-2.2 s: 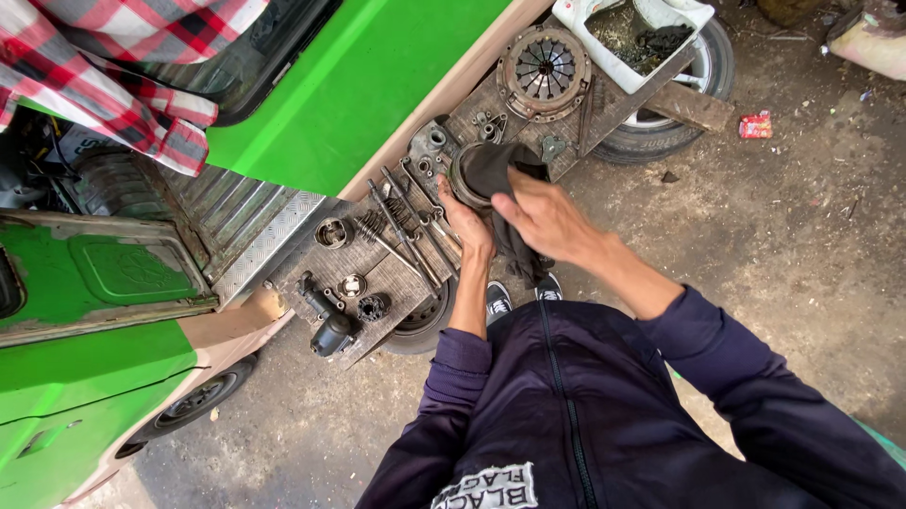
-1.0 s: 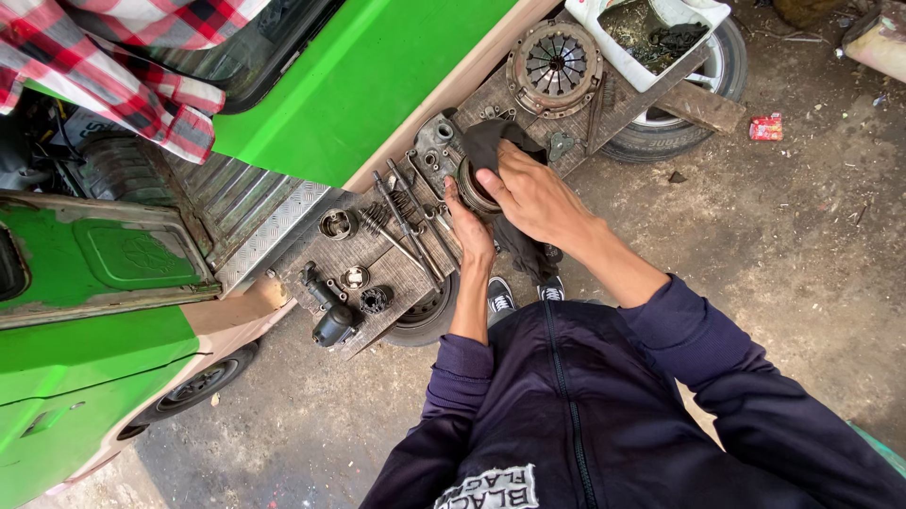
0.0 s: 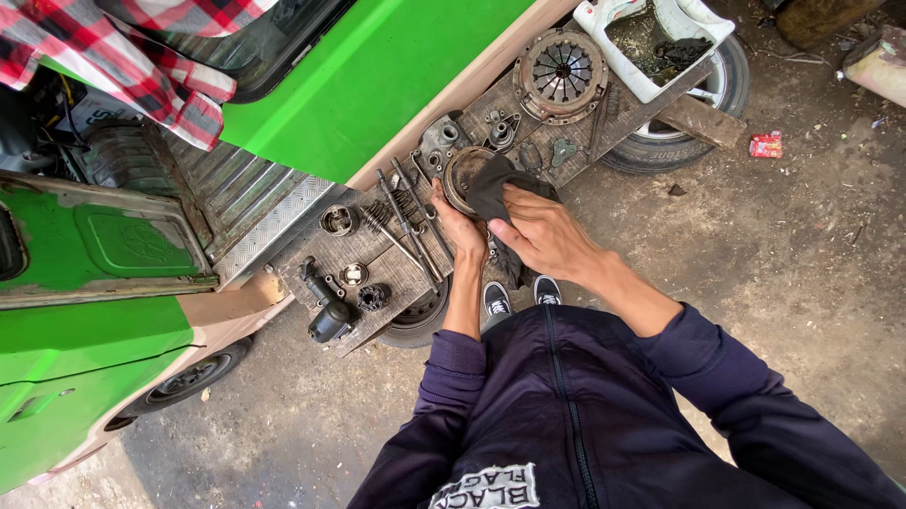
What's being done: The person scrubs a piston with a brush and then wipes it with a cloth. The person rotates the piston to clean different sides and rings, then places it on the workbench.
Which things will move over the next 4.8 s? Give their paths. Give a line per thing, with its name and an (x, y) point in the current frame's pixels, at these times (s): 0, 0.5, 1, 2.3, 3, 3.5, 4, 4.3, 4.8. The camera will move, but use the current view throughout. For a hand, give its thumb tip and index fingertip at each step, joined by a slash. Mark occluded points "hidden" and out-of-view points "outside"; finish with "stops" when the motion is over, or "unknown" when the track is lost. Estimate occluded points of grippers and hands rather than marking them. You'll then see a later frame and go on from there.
metal piston: (471, 178) (466, 180) (459, 186) (449, 180) (471, 181) (497, 190) (476, 176) (474, 174) hidden
dark grey cloth: (507, 195) (504, 189) (496, 189) (516, 226) (537, 215) (515, 211) (499, 189) (501, 194) (501, 209)
left hand: (438, 192)/(439, 170) (440, 189)/(458, 172) (437, 194)/(436, 173) (403, 188)/(432, 158) (427, 189)/(436, 170) (466, 187)/(500, 181) (460, 184)/(492, 190) (458, 186)/(488, 194) (465, 186)/(482, 169)
right hand: (498, 225)/(492, 205) (483, 205)/(478, 186) (473, 197)/(485, 186) (558, 208)/(532, 218) (594, 204)/(587, 235) (531, 252)/(525, 236) (489, 198)/(493, 155) (475, 171)/(483, 150) (482, 201)/(481, 176)

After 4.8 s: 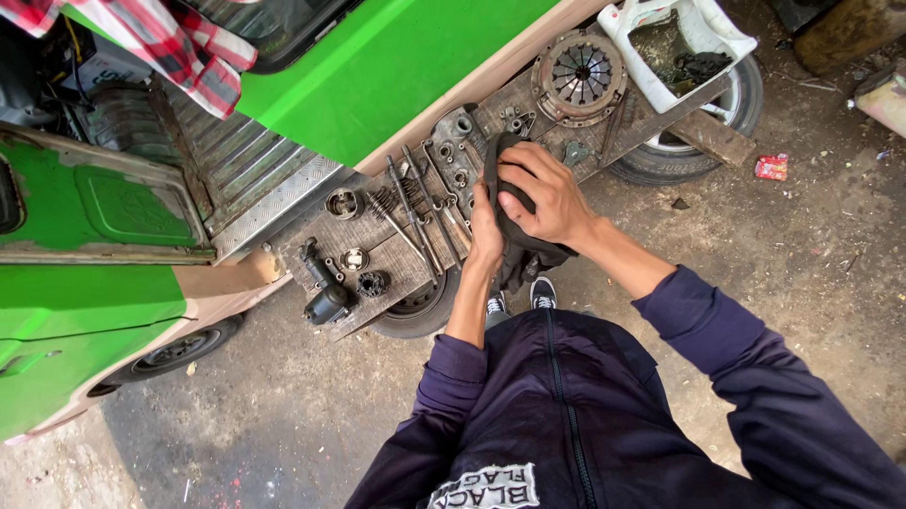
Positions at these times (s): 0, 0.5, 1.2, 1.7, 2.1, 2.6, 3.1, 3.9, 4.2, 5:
metal piston: hidden hidden hidden (470, 172) (501, 189) (517, 179) (500, 185) (493, 188) (481, 172) (482, 171)
dark grey cloth: (515, 205) (514, 209) (513, 212) (530, 220) (548, 208) (553, 206) (534, 222) (529, 226) (533, 211) (556, 187)
left hand: (476, 181)/(494, 165) (477, 179)/(500, 199) (460, 186)/(467, 172) (425, 178)/(456, 153) (454, 180)/(495, 163) (467, 177)/(498, 162) (453, 191)/(473, 168) (448, 189)/(467, 172) (433, 187)/(448, 164) (444, 173)/(480, 157)
right hand: (497, 196)/(497, 171) (507, 162)/(508, 152) (525, 166)/(532, 171) (554, 202)/(561, 173) (567, 185)/(577, 155) (575, 176)/(584, 153) (538, 185)/(543, 179) (534, 184)/(542, 183) (549, 190)/(562, 182) (583, 156)/(581, 135)

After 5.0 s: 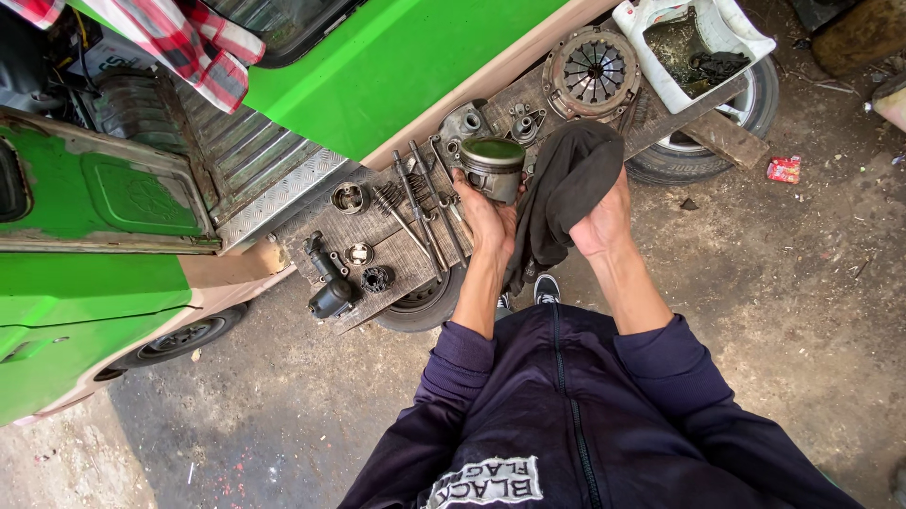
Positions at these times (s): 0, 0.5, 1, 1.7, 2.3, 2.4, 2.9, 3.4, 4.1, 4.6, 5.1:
metal piston: (491, 168) (513, 161) (532, 156) (623, 118) (773, 134) (775, 137) (688, 155) (621, 161) (588, 155) (563, 156) (549, 156)
dark grey cloth: (566, 188) (566, 169) (573, 188) (575, 182) (652, 174) (653, 168) (656, 211) (646, 192) (620, 188) (594, 189) (580, 185)
left hand: (453, 169)/(490, 155) (492, 173)/(492, 174) (555, 171)/(497, 148) (601, 251)/(603, 246) (605, 200)/(613, 210) (597, 209)/(622, 210) (623, 188)/(606, 156) (641, 171)/(600, 142) (597, 159)/(569, 147) (585, 177)/(556, 151) (566, 171)/(545, 147)
right hand: (595, 158)/(594, 136) (564, 152)/(564, 125) (563, 166)/(541, 158) (678, 125)/(625, 107) (839, 181)/(778, 120) (837, 185)/(780, 125) (754, 176)/(715, 144) (662, 168)/(648, 140) (646, 154)/(611, 142) (610, 161)/(590, 161) (590, 164)/(579, 152)

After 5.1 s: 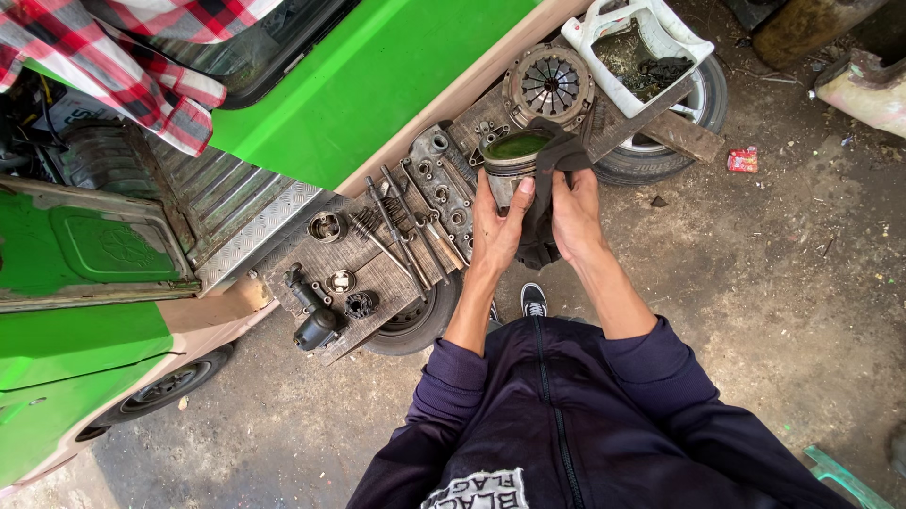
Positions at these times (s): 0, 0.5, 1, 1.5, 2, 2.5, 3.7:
metal piston: (514, 167) (502, 166) (506, 166) (505, 162) (493, 164) (505, 167) (518, 160)
dark grey cloth: (548, 191) (537, 194) (539, 204) (539, 188) (524, 194) (531, 201) (551, 177)
left hand: (529, 180)/(509, 158) (510, 181)/(500, 157) (489, 173)/(496, 153) (521, 171)/(485, 159) (499, 173)/(480, 152) (488, 177)/(474, 155) (526, 179)/(486, 164)
right hand: (554, 170)/(543, 160) (552, 162)/(538, 155) (549, 151)/(518, 151) (555, 157)/(542, 151) (531, 159)/(520, 153) (563, 146)/(518, 138) (566, 157)/(547, 144)

